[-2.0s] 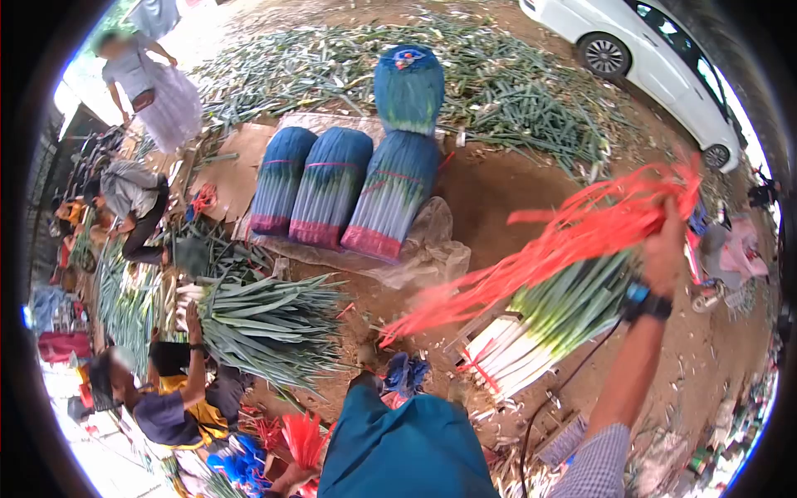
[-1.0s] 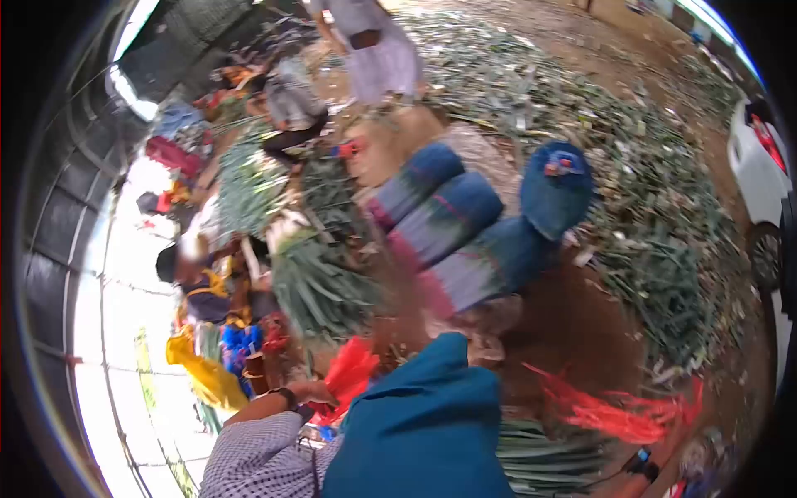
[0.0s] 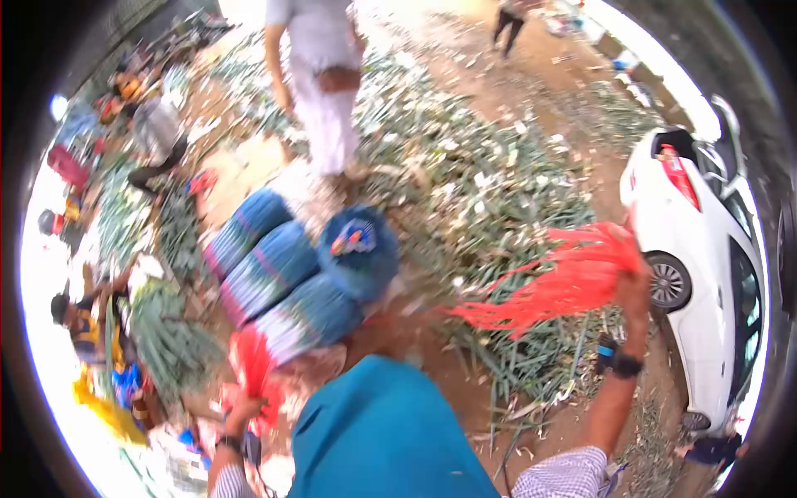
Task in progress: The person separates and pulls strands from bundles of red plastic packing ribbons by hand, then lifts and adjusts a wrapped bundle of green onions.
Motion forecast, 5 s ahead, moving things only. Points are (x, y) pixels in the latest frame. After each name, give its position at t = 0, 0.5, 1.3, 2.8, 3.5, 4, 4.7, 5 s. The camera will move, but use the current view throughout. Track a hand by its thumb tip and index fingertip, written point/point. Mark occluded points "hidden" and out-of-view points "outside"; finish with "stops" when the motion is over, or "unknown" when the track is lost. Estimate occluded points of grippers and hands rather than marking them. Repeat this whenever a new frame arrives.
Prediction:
large bundle of red plastic ribbons: (253, 380) (276, 365) (174, 227) (385, 169) (281, 55) (259, 64) (213, 39) (209, 36)
smaller bunch of red plastic ribbons: (567, 284) (487, 172) (435, 73) (482, 36) (456, 27) (406, 11) outside (308, 0)
left hand: (266, 401)/(265, 393) (290, 369)/(287, 360) (114, 144)/(122, 137) (345, 120)/(345, 127) (257, 37)/(260, 43) (238, 57)/(236, 61) (206, 37)/(208, 39) (198, 35)/(201, 37)
right hand: (619, 261)/(617, 251) (501, 162)/(493, 143) (514, 31)/(503, 22) (490, 24)/(487, 24) (470, 2)/(468, 2) outside outside outside

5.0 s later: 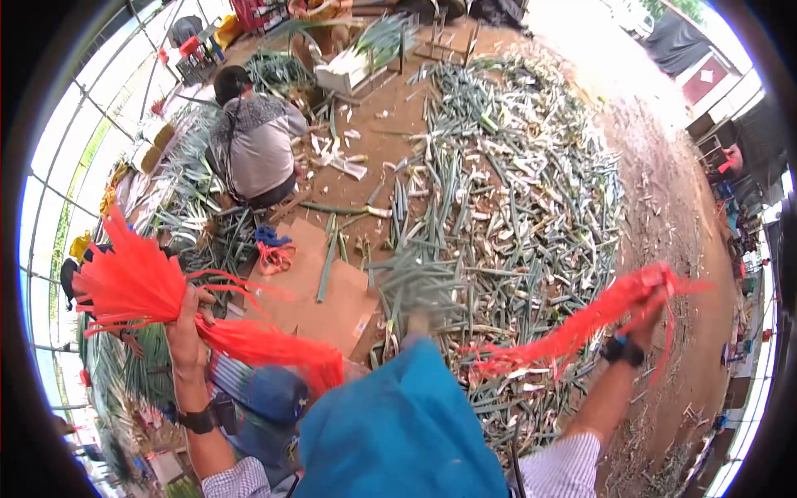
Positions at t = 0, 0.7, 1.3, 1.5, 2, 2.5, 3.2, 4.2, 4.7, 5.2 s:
large bundle of red plastic ribbons: (212, 330) (276, 142) (343, 66) (356, 50) (363, 41) (371, 25) (396, 41) (387, 39) (404, 39) (396, 38)
smaller bunch of red plastic ribbons: (588, 324) (524, 72) (524, 38) (514, 15) outside outside outside outside (438, 22) (451, 32)
left hand: (187, 287)/(199, 293) (293, 138)/(293, 136) (356, 68)/(355, 73) (369, 52)/(368, 56) (374, 40)/(371, 43) (380, 25)/(379, 28) (406, 39)/(403, 46) (397, 36)/(397, 42) (421, 31)/(422, 35) (414, 32)/(413, 37)
right hand: (665, 280)/(651, 271) (558, 34)/(560, 31) (565, 6)/(562, 7) outside outside outside outside outside outside (460, 11)/(459, 11)

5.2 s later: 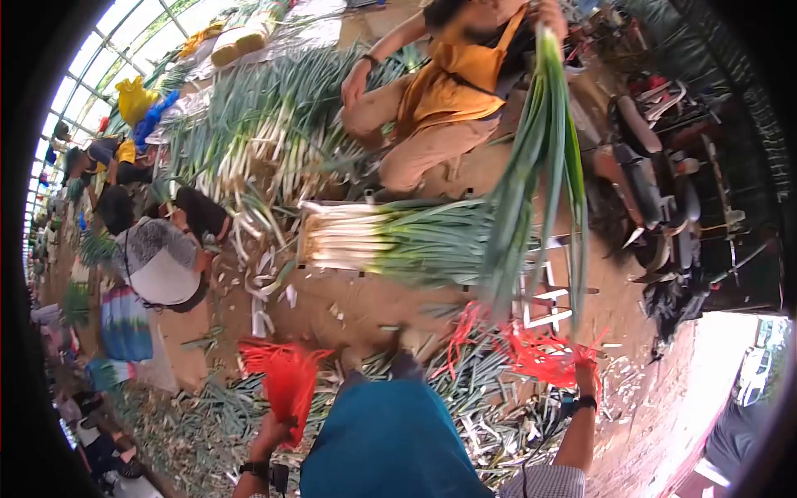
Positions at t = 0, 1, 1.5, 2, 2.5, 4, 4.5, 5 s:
large bundle of red plastic ribbons: (286, 386) (291, 400) (257, 386) (234, 394) (228, 398) (283, 432) (184, 442) (164, 451)
smaller bunch of red plastic ribbons: (529, 352) (467, 338) stops
few loose red ribbon strands: hidden hidden hidden (253, 370) (305, 384) (278, 395) (328, 372) (305, 419)
left hand: (295, 421)/(292, 417) (291, 429)/(290, 429) (255, 392)/(267, 395) (247, 413)/(255, 415) (232, 402)/(237, 406) (299, 456)/(301, 448) (175, 438)/(177, 431) (157, 449)/(160, 439)
right hand: (575, 361)/(580, 354) (606, 315)/(604, 313) (542, 328)/(544, 318) (261, 417)/(261, 411) (316, 427)/(319, 423) (298, 435)/(298, 426) (382, 417)/(380, 409) (320, 447)/(312, 419)

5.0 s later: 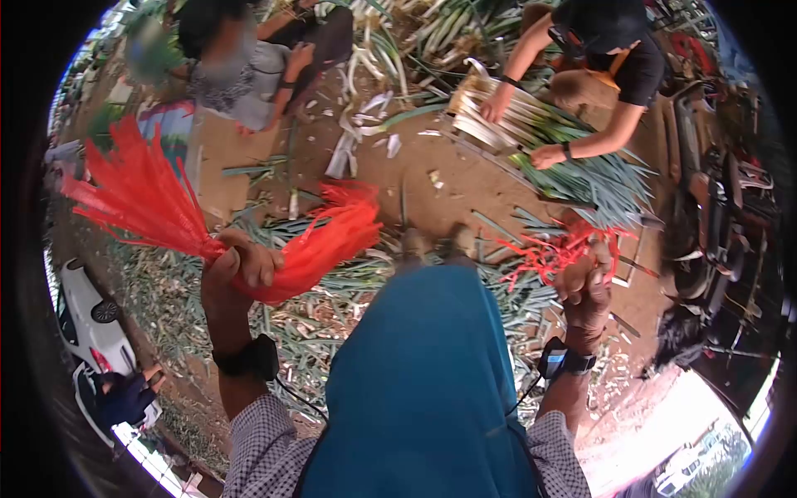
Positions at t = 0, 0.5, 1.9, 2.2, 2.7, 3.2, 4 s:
large bundle of red plastic ribbons: (243, 261) (178, 359) (254, 267) (254, 266) (160, 321) (238, 261) (274, 286)
few loose red ribbon strands: (585, 237) (439, 201) (575, 308) (657, 262) (647, 229) (607, 300) (525, 291)
left hand: (226, 256)/(246, 235) (134, 394)/(143, 373) (182, 249)/(193, 251) (183, 254)/(189, 253) (79, 363)/(80, 356) (224, 267)/(225, 265) (250, 326)/(250, 324)
right hand: (599, 273)/(594, 239) (385, 218)/(377, 208) (647, 307)/(644, 311) (685, 294)/(688, 297) (651, 258)/(655, 263) (604, 322)/(604, 323) (549, 308)/(547, 309)

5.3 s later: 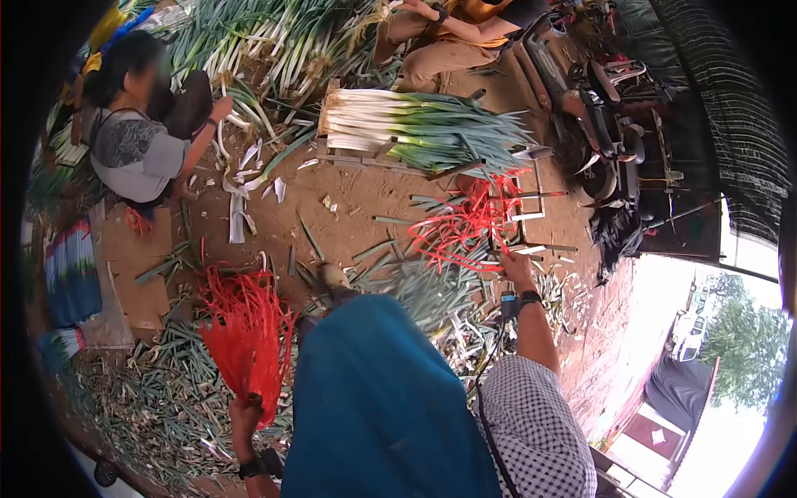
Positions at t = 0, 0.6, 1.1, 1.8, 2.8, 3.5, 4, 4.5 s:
large bundle of red plastic ribbons: (253, 355) (236, 359) (211, 369) (161, 419) (115, 456) (61, 374) hidden hidden
few loose red ribbon strands: (467, 255) (509, 238) (409, 168) (191, 343) (147, 303) (64, 335) (54, 269) (54, 257)
left hand: (257, 400)/(258, 401) (233, 391)/(234, 390) (206, 384)/(211, 377) (155, 429)/(161, 427) (104, 466)/(106, 466) (66, 368)/(67, 367) unknown
right hand: (502, 256)/(501, 259) (546, 229)/(546, 235) (389, 198)/(388, 195) (207, 392)/(209, 386) (154, 250)/(162, 250) (75, 362)/(79, 357) (45, 319)/(50, 316) (44, 302)/(48, 304)

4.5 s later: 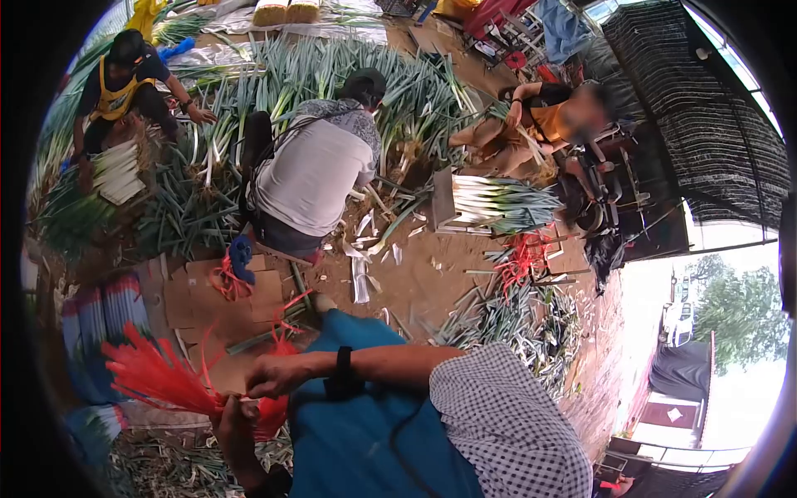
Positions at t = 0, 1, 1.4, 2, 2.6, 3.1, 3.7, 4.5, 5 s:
large bundle of red plastic ribbons: (205, 396) (325, 346) (361, 335) (315, 346) (398, 322) (441, 326) (431, 319) (464, 299) (463, 300)
few loose red ribbon strands: (284, 324) (485, 321) (530, 310) (485, 356) (485, 347) (535, 290) (562, 300) (585, 288) (555, 292)
left hand: (231, 398)/(234, 395) (349, 368)/(348, 369) (382, 356)/(380, 358) (337, 375)/(337, 376) (417, 353)/(416, 359) (458, 353)/(458, 362) (450, 348)/(450, 353) (476, 331)/(475, 338) (475, 327)/(474, 335)
right hand: (255, 396)/(258, 396) (565, 308)/(564, 305) (566, 300)/(566, 304) (510, 356)/(508, 356) (514, 355)/(512, 359) (551, 264)/(547, 268) (617, 280)/(617, 284) (626, 274)/(622, 276) (590, 285)/(588, 289)

